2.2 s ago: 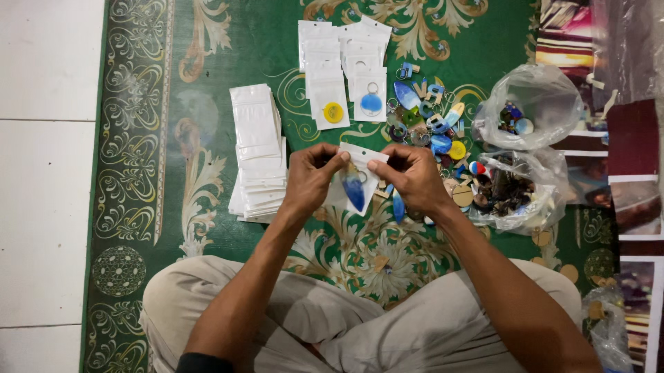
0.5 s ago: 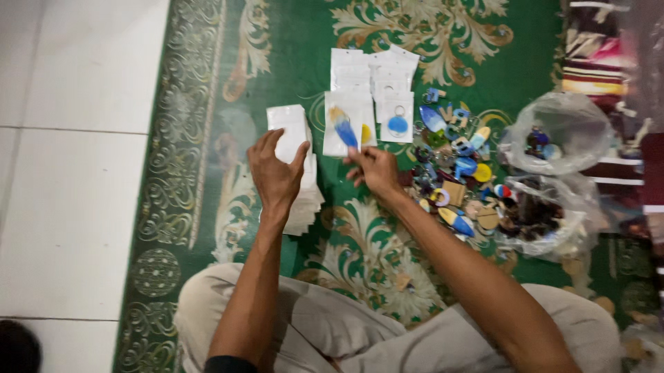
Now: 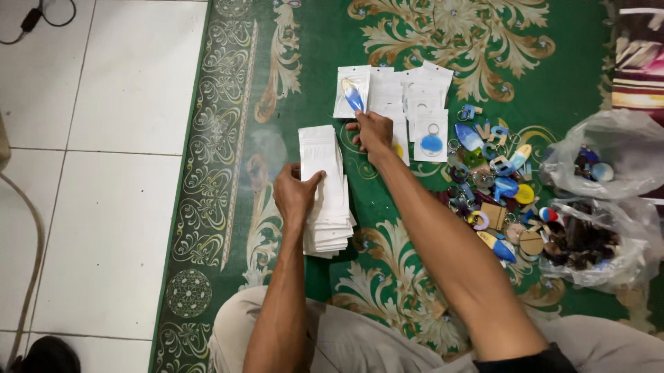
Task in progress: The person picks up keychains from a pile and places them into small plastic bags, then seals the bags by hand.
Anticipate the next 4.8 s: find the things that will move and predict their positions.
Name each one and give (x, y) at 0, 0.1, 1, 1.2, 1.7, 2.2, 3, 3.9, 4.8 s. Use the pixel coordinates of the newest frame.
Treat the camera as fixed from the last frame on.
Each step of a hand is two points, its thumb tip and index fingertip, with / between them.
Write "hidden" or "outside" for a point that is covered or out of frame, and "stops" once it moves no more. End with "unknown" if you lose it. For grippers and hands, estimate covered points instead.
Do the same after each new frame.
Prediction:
small white zip bag: (320, 157) (320, 157) (315, 163) (317, 163) (323, 177) (412, 201) (429, 212) (437, 211) (439, 217)
left hand: (323, 173)/(299, 165) (322, 174)/(302, 169) (316, 174)/(300, 171) (318, 181)/(300, 175) (306, 178)/(300, 179) (398, 198)/(390, 193) (424, 211)/(422, 204) (436, 218)/(441, 218) (438, 243)/(449, 199)
right hand: (357, 112)/(357, 116) (355, 113)/(355, 120) (334, 147)/(356, 142) (321, 176)/(341, 165) (349, 195)/(366, 185) (443, 201)/(440, 188) (464, 212)/(461, 214) (432, 224)/(438, 228) (449, 217)/(455, 220)

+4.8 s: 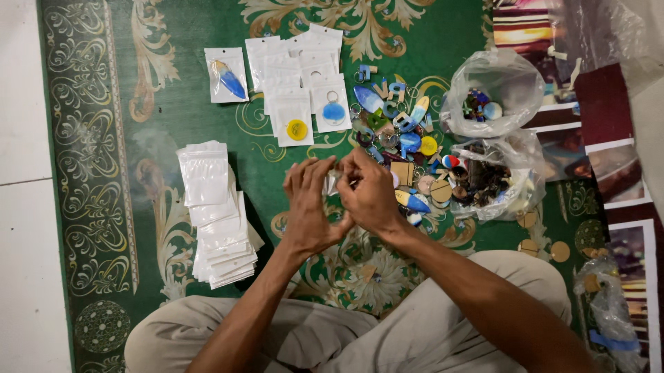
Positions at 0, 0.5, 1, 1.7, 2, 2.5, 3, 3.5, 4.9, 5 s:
small white zip bag: (333, 181) (324, 186) (326, 194) (323, 195) (309, 184) (310, 187) (306, 189) (321, 203) (311, 192) (312, 190)
round blue keychain: (410, 142) (410, 142) (410, 142) (410, 142) (411, 140) (412, 137) (348, 145) (344, 167) hidden hidden
left hand: (340, 207)/(335, 161) (331, 201)/(325, 160) (340, 208)/(335, 166) (326, 208)/(333, 167) (325, 186)/(311, 153) (329, 188)/(312, 158) (330, 192)/(318, 161) (345, 206)/(336, 169) (332, 194)/(310, 155) (331, 195)/(308, 154)
right hand: (344, 178)/(348, 181) (314, 203)/(312, 197) (320, 185)/(319, 200) (324, 240)/(323, 203) (395, 137)/(401, 138) (414, 140)/(421, 135) (356, 142)/(354, 127) (346, 151)/(340, 145) (315, 188)/(320, 184) (315, 197)/(318, 189)

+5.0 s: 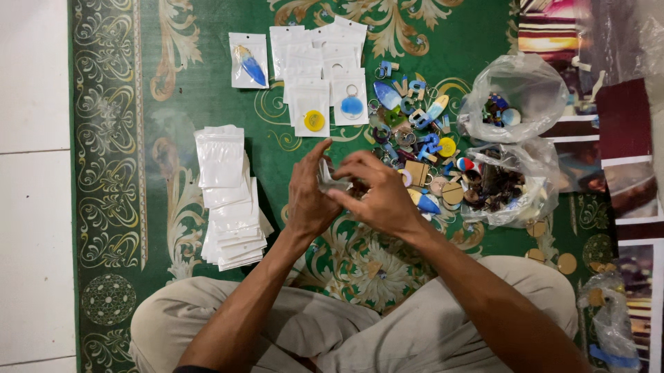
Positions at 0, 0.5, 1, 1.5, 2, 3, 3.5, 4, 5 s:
small white zip bag: (330, 178) (343, 175) (351, 156) (371, 155) (366, 158) (344, 158) (345, 177) (341, 184) (328, 160)
round blue keychain: hidden hidden hidden (355, 158) (354, 165) (329, 164) (337, 175) (332, 170) (321, 159)
left hand: (347, 185)/(329, 142) (333, 163)/(339, 159) (337, 170)/(339, 165) (336, 166)/(316, 136) (338, 178)/(334, 167) (366, 192)/(324, 126) (368, 194)/(347, 145) (357, 195)/(350, 152) (328, 190)/(305, 114)
right hand: (333, 185)/(336, 178) (354, 172)/(354, 156) (359, 160)/(360, 144) (374, 155)/(376, 134) (389, 149)/(383, 122) (368, 157)/(371, 158) (353, 174)/(361, 176) (354, 180)/(342, 187) (352, 171)/(339, 163)

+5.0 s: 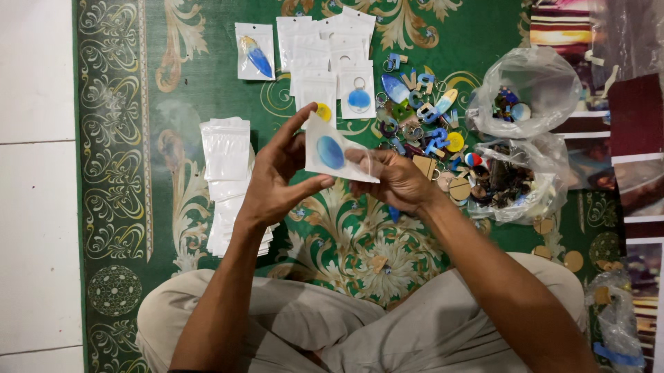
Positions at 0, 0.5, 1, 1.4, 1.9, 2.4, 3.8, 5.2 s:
small white zip bag: (337, 153) (331, 147) (338, 151) (326, 145) (302, 128) (310, 131) (322, 138) (340, 166)
round blue keychain: (331, 152) (329, 146) (341, 150) (357, 144) (381, 131) (392, 134) (369, 137) (374, 165)
left hand: (338, 184)/(316, 106) (331, 155)/(325, 134) (331, 161)/(331, 121) (299, 139)/(314, 151) (281, 130)/(288, 132) (317, 147)/(306, 142) (331, 151)/(321, 143) (355, 182)/(342, 130)
right hand: (360, 165)/(347, 157) (355, 163)/(346, 157) (356, 155)/(350, 151) (372, 143)/(371, 141) (401, 133)/(395, 123) (398, 131)/(405, 114) (376, 133)/(376, 123) (349, 169)/(354, 167)

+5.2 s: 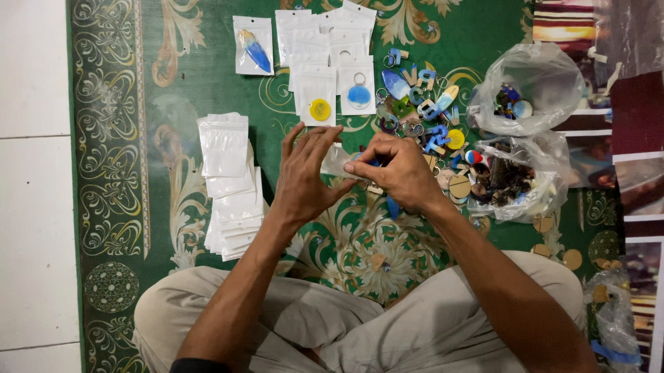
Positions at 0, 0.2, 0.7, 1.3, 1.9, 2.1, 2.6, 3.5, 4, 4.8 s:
small white zip bag: (339, 163) (335, 167) (333, 164) (341, 169) (339, 186) (339, 195) (338, 169) (347, 158) (345, 171) (341, 172)
round blue keychain: (373, 163) (366, 161) (357, 144) (343, 166) (346, 176) (346, 186) (342, 162) (347, 165) (344, 183) (339, 185)
left hand: (355, 179)/(342, 126) (352, 179)/(342, 136) (356, 171)/(333, 131) (358, 182)/(342, 133) (347, 190)/(343, 164) (341, 191)/(344, 183) (342, 163)/(339, 156) (331, 146)/(341, 140) (337, 147)/(337, 156) (340, 154)/(332, 165)
right hand: (349, 166)/(353, 164) (347, 167)/(353, 163) (361, 148)/(366, 127) (349, 167)/(353, 155) (355, 178)/(358, 167) (355, 186)/(358, 173) (358, 163)/(357, 155) (364, 146)/(362, 140) (357, 150)/(361, 154) (352, 160)/(360, 163)

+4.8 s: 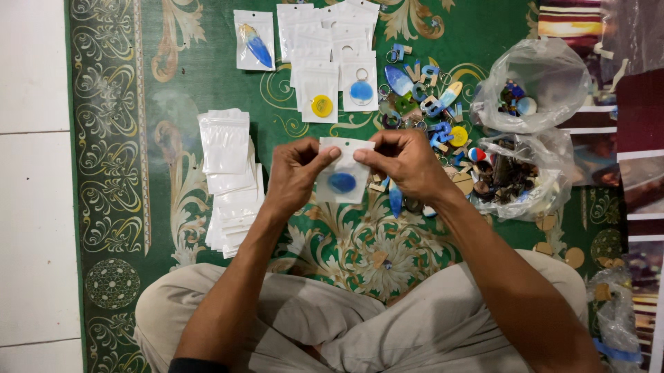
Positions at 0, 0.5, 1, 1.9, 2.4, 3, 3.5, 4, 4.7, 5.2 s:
small white zip bag: (343, 170) (338, 170) (336, 166) (307, 118) (317, 115) stops
round blue keychain: (341, 182) (338, 185) (337, 180) (311, 128) (320, 126) stops
small white zip bag: (224, 144) (224, 144) (224, 144) (226, 145) (222, 120) (361, 179) (371, 191) (359, 179) (370, 159) (353, 163)
left hand: (342, 151)/(334, 162) (337, 146)/(332, 157) (316, 132)/(325, 155) (235, 157)/(201, 144) (228, 135)/(208, 117) (349, 182)/(354, 165) (360, 201)/(366, 164) (357, 177)/(354, 169) (361, 170)/(360, 168) (353, 172)/(355, 172)
right hand: (354, 157)/(362, 160) (350, 149)/(361, 161) (345, 149)/(348, 154) (318, 127)/(342, 104) (364, 188)/(374, 167) (384, 170)/(381, 170) (376, 181)/(359, 179) (375, 174)/(369, 171) (354, 183)/(361, 179) (352, 179)/(357, 180)

